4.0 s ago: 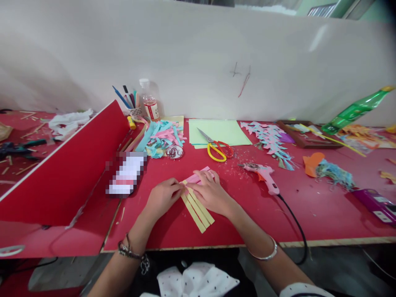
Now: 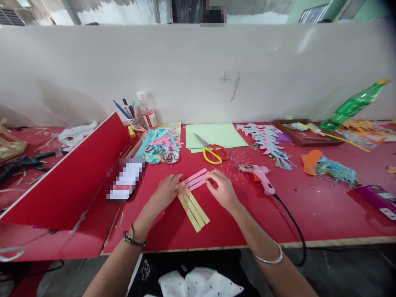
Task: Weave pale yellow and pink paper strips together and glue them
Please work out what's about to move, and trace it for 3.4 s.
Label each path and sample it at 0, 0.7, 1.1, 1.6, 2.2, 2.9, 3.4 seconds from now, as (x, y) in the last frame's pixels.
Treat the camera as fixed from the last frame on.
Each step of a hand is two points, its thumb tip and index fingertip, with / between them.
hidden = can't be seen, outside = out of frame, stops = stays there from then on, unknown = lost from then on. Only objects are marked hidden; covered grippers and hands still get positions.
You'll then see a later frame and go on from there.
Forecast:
woven pale yellow and pink paper strips: (192, 194) (183, 167) (196, 178) (194, 188) stops
left hand: (180, 186)/(183, 176) (175, 157)/(179, 146) (192, 197)/(198, 194) (185, 214)/(190, 202) (186, 208)/(192, 202) (191, 192)/(187, 199) (182, 192)/(181, 201)
right hand: (209, 181)/(205, 183) (229, 172)/(224, 174) (238, 181)/(234, 183) (204, 211)/(197, 201) (214, 197)/(217, 188) (215, 186)/(211, 178) (264, 182)/(264, 180)

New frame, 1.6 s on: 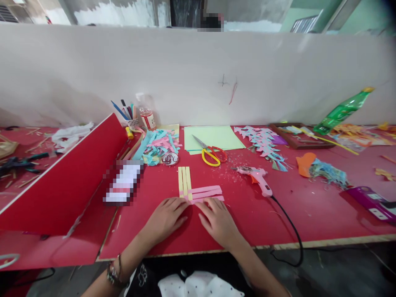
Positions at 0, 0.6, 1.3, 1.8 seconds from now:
left hand: (184, 216)/(189, 205) (186, 211)/(191, 204) (191, 194)/(186, 202) (181, 194)/(180, 204)
right hand: (203, 213)/(197, 204) (214, 199)/(217, 190) (215, 188)/(211, 181) (262, 184)/(262, 182)

